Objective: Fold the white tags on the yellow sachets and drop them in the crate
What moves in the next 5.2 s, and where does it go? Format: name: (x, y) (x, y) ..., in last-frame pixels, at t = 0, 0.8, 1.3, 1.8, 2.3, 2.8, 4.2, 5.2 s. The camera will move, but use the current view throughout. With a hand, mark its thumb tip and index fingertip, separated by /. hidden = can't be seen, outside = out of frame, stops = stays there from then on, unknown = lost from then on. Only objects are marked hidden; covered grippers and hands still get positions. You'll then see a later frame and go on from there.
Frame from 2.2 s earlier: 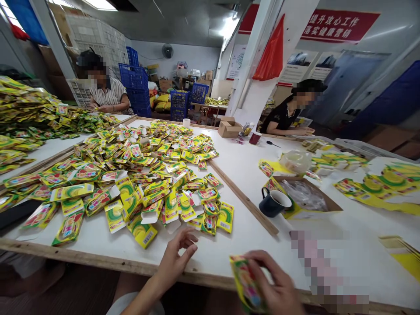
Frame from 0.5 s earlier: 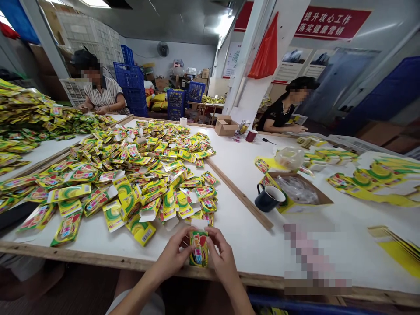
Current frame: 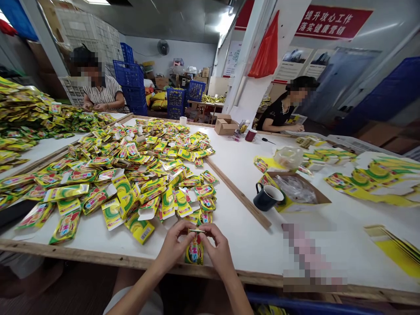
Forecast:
yellow sachet: (182, 202) (182, 202) (182, 202) (196, 221) (190, 246) (190, 249) hidden hidden
yellow sachet: (167, 202) (167, 202) (167, 202) (167, 202) (167, 202) (167, 202) (172, 198) (194, 248)
left hand: (195, 232)/(197, 230) (193, 234)/(196, 229) (194, 236)/(196, 237) (185, 230)/(180, 219) (190, 233)/(192, 229) (191, 232)/(193, 233) (171, 214)/(179, 209) (192, 237)/(195, 232)
right hand: (202, 233)/(199, 231) (203, 233)/(200, 232) (229, 238)/(225, 229) (200, 212)/(198, 214) (199, 231)/(196, 231) (198, 234)/(195, 232) (230, 269)/(226, 269) (203, 232)/(199, 229)

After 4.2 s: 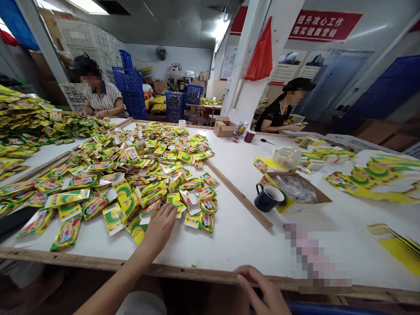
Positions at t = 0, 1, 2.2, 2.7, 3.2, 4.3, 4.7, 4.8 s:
yellow sachet: (173, 202) (196, 252) (195, 250) hidden hidden hidden hidden hidden
yellow sachet: (208, 207) (208, 207) (208, 207) (208, 207) (207, 204) (195, 250) stops
left hand: (172, 218)/(180, 213) (194, 241)/(197, 236) (195, 235)/(197, 233) (195, 241)/(197, 241) (193, 242)/(195, 243) (194, 244)/(192, 228) (191, 235)/(192, 223) (193, 235)/(195, 227)
right hand: (232, 274)/(229, 274) (205, 235)/(200, 233) (200, 235)/(198, 234) (257, 257)/(253, 253) (204, 201)/(203, 186) (202, 242)/(203, 231) (200, 231)/(199, 228) (200, 233)/(199, 228)

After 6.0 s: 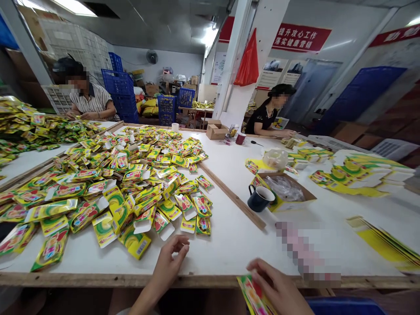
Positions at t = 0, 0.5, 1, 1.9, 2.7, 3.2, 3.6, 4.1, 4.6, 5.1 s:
yellow sachet: (201, 205) (202, 208) (200, 234) (191, 259) (192, 261) hidden hidden hidden hidden hidden
yellow sachet: (203, 225) (203, 225) (203, 225) (203, 225) (203, 225) (203, 225) (204, 230) (204, 259) (199, 261) (198, 257)
left hand: (188, 247)/(190, 241) (189, 250)/(191, 250) (187, 242)/(185, 233) (188, 245)/(191, 238) (190, 244)/(192, 244) (190, 247)/(191, 244) (191, 252)/(192, 251) (196, 249)/(197, 239) (195, 244)/(196, 239) (195, 237)/(195, 235)
right hand: (247, 273)/(247, 275) (205, 214)/(209, 207) (202, 241)/(208, 228) (198, 241)/(196, 237) (195, 245)/(194, 245) (262, 267)/(262, 267) (204, 231)/(206, 218) (206, 248)/(207, 245) (202, 244)/(199, 241) (200, 235)/(199, 239)

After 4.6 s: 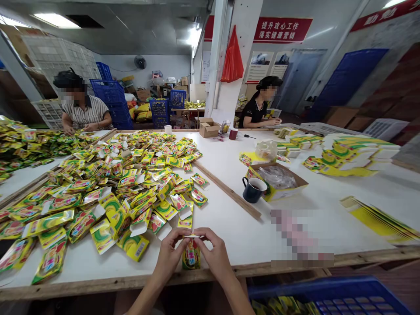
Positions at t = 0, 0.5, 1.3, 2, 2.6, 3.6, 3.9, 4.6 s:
yellow sachet: (180, 205) (180, 205) (180, 205) (180, 205) (188, 211) (188, 251) stops
left hand: (189, 238)/(191, 233) (190, 232)/(190, 230) (187, 232)/(190, 231) (189, 239)/(189, 229) (175, 237)/(166, 223) (188, 242)/(186, 233) (182, 236)/(182, 228) (183, 236)/(186, 232)
right hand: (196, 238)/(194, 235) (194, 229)/(194, 233) (194, 231)/(192, 234) (243, 233)/(242, 235) (200, 207)/(193, 208) (191, 234)/(191, 238) (192, 235)/(191, 228) (188, 234)/(188, 235)

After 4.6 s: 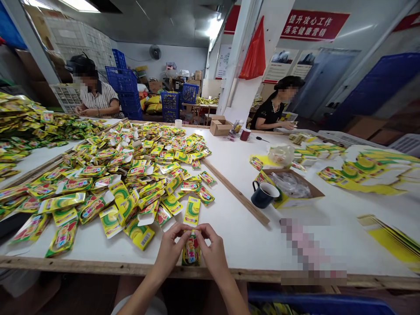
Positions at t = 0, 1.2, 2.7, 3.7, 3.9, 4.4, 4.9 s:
yellow sachet: (192, 211) (194, 227) (197, 251) hidden hidden hidden hidden
yellow sachet: (172, 205) (172, 205) (172, 205) (179, 206) (202, 245) (203, 249) (204, 250)
left hand: (191, 232)/(194, 228) (190, 225)/(197, 219) (194, 231)/(196, 230) (185, 224)/(190, 211) (195, 232)/(200, 225) (201, 237)/(203, 234) (202, 237)/(204, 237)
right hand: (197, 231)/(195, 231) (205, 238)/(205, 227) (201, 229)/(200, 231) (252, 260)/(250, 256) (214, 242)/(214, 232) (209, 235)/(206, 235) (210, 236)/(206, 234)

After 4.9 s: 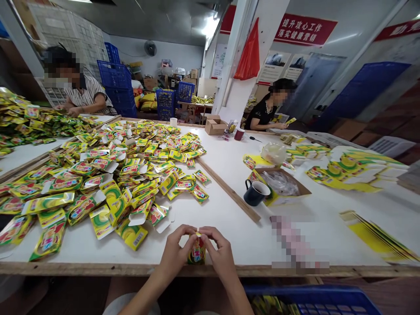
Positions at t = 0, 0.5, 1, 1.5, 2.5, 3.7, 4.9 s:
yellow sachet: (196, 249) (196, 248) (234, 259) hidden hidden hidden hidden
yellow sachet: (157, 214) (157, 214) (157, 214) (159, 210) (189, 238) (195, 217) (195, 217)
yellow sachet: (140, 212) (140, 212) (140, 212) (140, 212) (166, 240) (183, 246) hidden
left hand: (195, 236)/(197, 236) (195, 231)/(197, 230) (181, 240)/(188, 227) (169, 213)/(173, 217) (169, 213)/(166, 215) (180, 233)/(181, 226) (182, 228)/(183, 224)
right hand: (202, 234)/(198, 232) (202, 229)/(200, 231) (237, 249)/(233, 246) unknown

